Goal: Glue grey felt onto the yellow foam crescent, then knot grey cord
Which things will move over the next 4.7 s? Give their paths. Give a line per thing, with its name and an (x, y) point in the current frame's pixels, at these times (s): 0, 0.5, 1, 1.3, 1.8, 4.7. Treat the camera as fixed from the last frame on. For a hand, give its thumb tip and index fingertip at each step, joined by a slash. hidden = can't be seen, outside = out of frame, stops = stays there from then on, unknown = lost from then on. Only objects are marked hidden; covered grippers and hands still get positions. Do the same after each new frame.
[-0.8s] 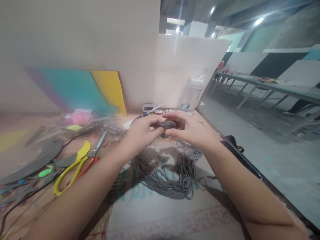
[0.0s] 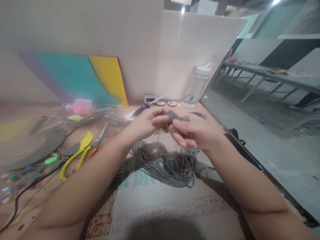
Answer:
small coil of grey cord: (172, 117) (177, 124) (179, 109) (177, 103) (172, 97) (164, 113)
left hand: (173, 117)/(171, 122) (167, 115)/(166, 119) (161, 113)/(163, 108) (152, 125)/(156, 119) (157, 122)/(154, 124) (158, 116)/(165, 105)
right hand: (175, 117)/(164, 125) (178, 125)/(178, 140) (172, 111)/(176, 120) (171, 104)/(173, 113) (165, 97)/(167, 106) unknown

